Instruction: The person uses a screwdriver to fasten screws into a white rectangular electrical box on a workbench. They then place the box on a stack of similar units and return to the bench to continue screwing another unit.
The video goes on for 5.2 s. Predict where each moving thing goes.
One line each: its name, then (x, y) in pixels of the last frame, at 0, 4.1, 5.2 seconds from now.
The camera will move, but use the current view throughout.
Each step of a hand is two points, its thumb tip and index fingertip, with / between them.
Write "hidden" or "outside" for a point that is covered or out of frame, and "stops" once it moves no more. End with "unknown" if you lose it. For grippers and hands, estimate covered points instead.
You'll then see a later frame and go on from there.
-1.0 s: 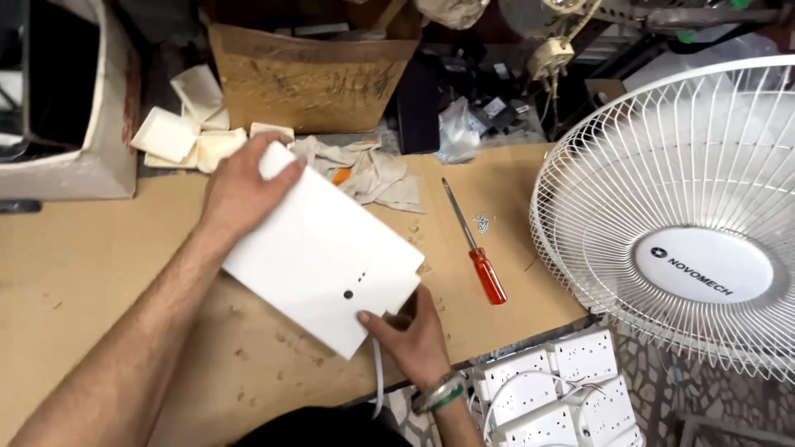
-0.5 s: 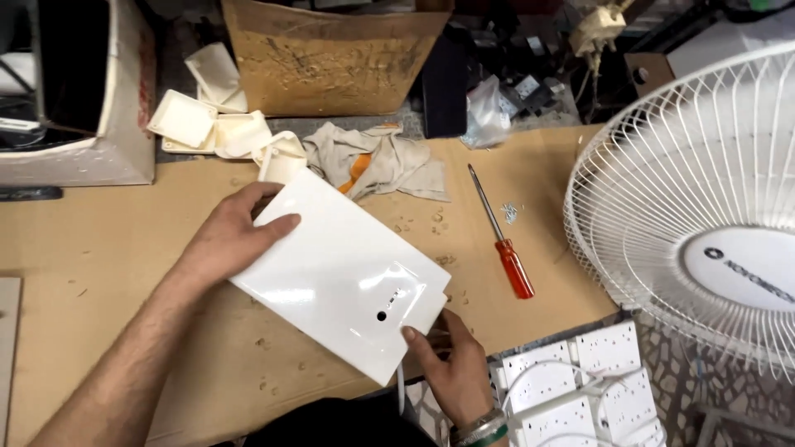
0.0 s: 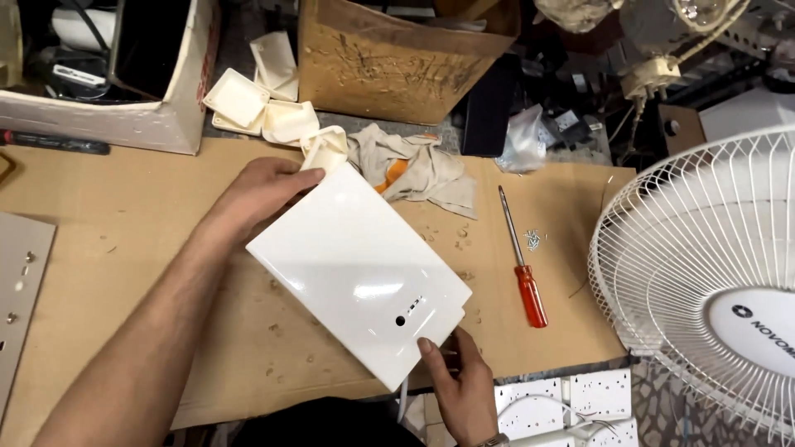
white electrical box with cable: (360, 273) outside outside
left hand: (320, 175)/(315, 188) outside outside
right hand: (424, 343)/(439, 329) outside outside

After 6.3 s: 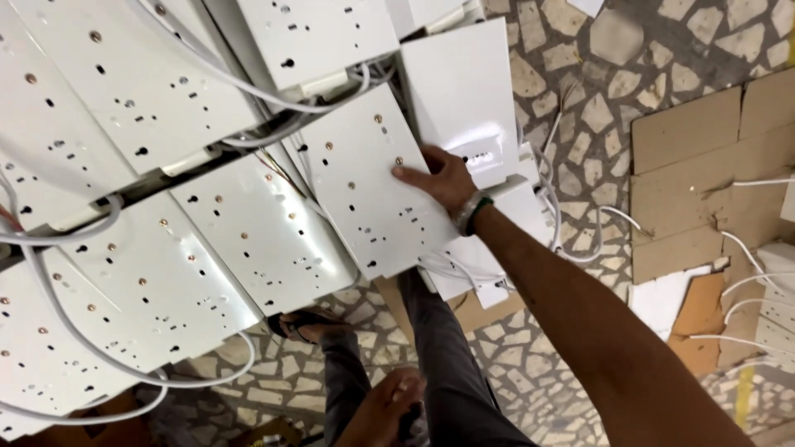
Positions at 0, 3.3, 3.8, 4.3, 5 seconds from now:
right hand: (394, 176)/(412, 151) outside unknown

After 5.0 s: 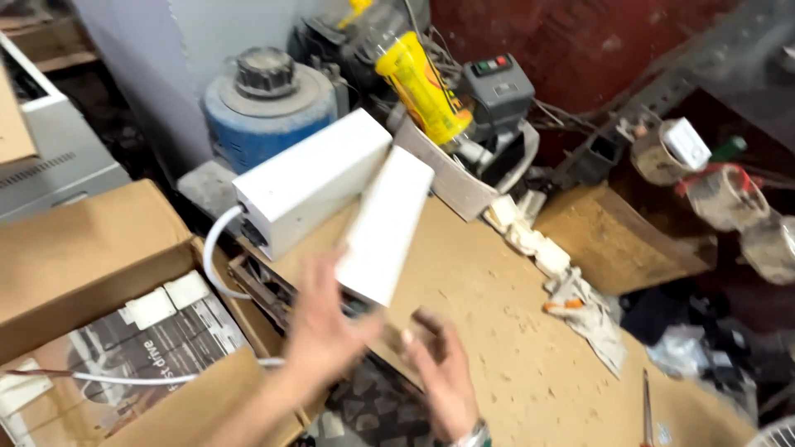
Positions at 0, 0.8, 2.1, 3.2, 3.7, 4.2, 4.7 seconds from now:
white electrical box with cable: (385, 227) (491, 283) (495, 311) (529, 332) (488, 315) (497, 310) (497, 310)
small square white plastic cover: hidden hidden hidden hidden hidden (531, 233) (557, 358)
left hand: (382, 323)/(344, 251) outside/(390, 423) outside outside (446, 398)/(448, 380) (419, 378)/(418, 364) (435, 422)/(442, 410)
right hand: (408, 336)/(416, 316) (511, 321)/(550, 286) (507, 366)/(549, 316) (529, 419)/(598, 382) (541, 391)/(548, 361) (539, 248)/(533, 239) (579, 363)/(563, 356)

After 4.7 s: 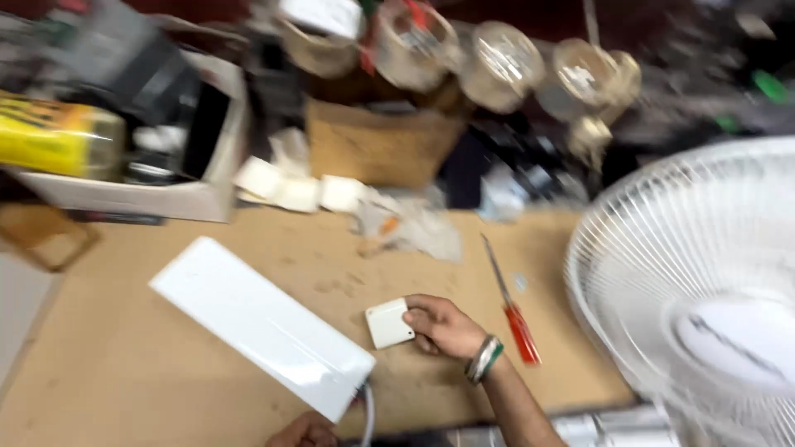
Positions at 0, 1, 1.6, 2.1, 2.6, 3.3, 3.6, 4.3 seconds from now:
red-handled screwdriver: (511, 305) (525, 365) outside (540, 441) (549, 416) (523, 419) (521, 421) (532, 410)
small square white plastic cover: (390, 323) (456, 332) stops
small silver screw: hidden hidden hidden hidden hidden (476, 354) (476, 353) (474, 337)
left hand: (338, 439)/(341, 422) (469, 433)/(473, 422) (549, 311)/(541, 300) (533, 306)/(530, 301) (488, 351)/(487, 338) (469, 352)/(476, 351) (470, 349)/(478, 353) (463, 339)/(469, 344)
right hand: (406, 318)/(396, 315) (554, 388)/(555, 370) outside outside outside/(565, 441) outside outside (560, 446)/(551, 446)

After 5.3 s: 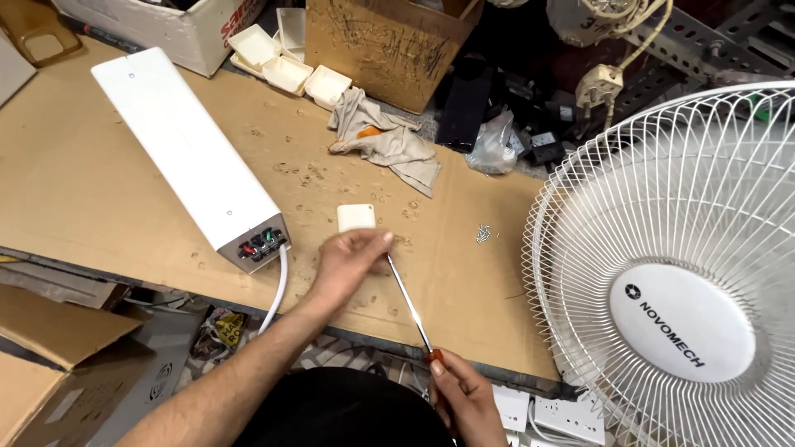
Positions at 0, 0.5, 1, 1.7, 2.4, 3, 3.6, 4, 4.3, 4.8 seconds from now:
red-handled screwdriver: (426, 341) (442, 351) (436, 366) (422, 381) (369, 384) (378, 354) (366, 316) (359, 297) (361, 297) (366, 307)
small square white plastic cover: (356, 219) (364, 238) (351, 282) (333, 320) (288, 294) (305, 263) (261, 235) (257, 227) stops
small silver screw: (388, 253) (401, 259) (374, 279) (349, 303) (288, 308) (322, 267) hidden hidden hidden hidden
left hand: (386, 238)/(389, 239) (376, 263)/(357, 226) (368, 298)/(360, 276) (354, 338)/(342, 309) (256, 315)/(275, 305) (293, 254)/(295, 262) (255, 227)/(266, 228) (250, 224)/(263, 224) (248, 225)/(262, 227) (237, 231)/(261, 237)
right hand: (439, 367)/(429, 355) (449, 382)/(444, 364) (447, 396)/(442, 375) (436, 412)/(429, 392) (390, 415)/(375, 397) (390, 384)/(373, 373) (370, 346)/(380, 321) (365, 324)/(372, 301) (367, 326)/(373, 301) (388, 332)/(388, 325)

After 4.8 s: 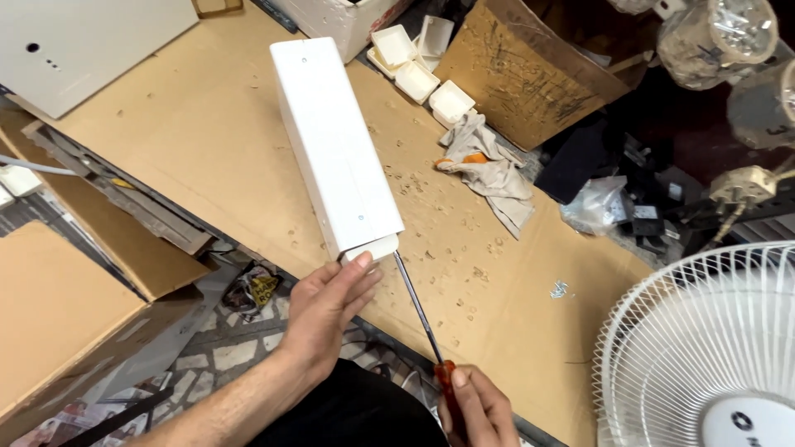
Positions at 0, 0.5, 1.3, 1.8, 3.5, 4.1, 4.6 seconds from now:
white electrical box with cable: (335, 149) (335, 149) (335, 149) (335, 149) (335, 149) (335, 149) (378, 177)
red-handled screwdriver: (436, 353) (443, 360) (448, 367) (428, 366) (437, 413) (446, 362) (458, 350)
small square white plastic cover: (371, 250) (378, 256) (393, 255) (379, 264) (372, 286) (372, 286) (388, 257)
left hand: (362, 264)/(369, 264) (359, 267)/(369, 269) (359, 261)/(372, 275) (353, 270)/(366, 277) outside/(54, 199) (313, 93)/(303, 82) (389, 98)/(371, 73)
right hand: (455, 388)/(455, 379) (455, 385)/(451, 386) (466, 396)/(458, 393) (429, 401)/(441, 385) (451, 445)/(479, 424) (444, 391)/(469, 367) (461, 374)/(470, 354)

